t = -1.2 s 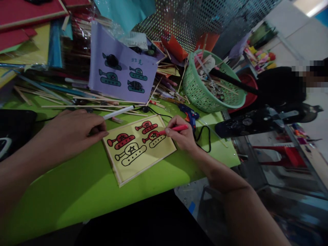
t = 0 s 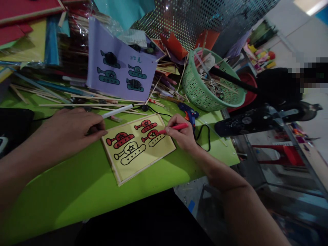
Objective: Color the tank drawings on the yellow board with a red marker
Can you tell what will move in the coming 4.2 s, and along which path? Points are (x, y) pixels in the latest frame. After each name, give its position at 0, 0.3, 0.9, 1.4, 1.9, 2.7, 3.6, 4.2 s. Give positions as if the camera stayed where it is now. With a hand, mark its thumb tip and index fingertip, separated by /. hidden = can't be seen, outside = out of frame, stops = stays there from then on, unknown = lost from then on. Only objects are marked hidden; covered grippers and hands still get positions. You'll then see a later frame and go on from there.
right hand: (164, 128)/(169, 130) (165, 129)/(170, 131) (162, 130)/(168, 133) (163, 130)/(168, 133) (162, 131)/(169, 133) (160, 132)/(167, 134) (162, 132)/(167, 134) (159, 133)/(166, 135)

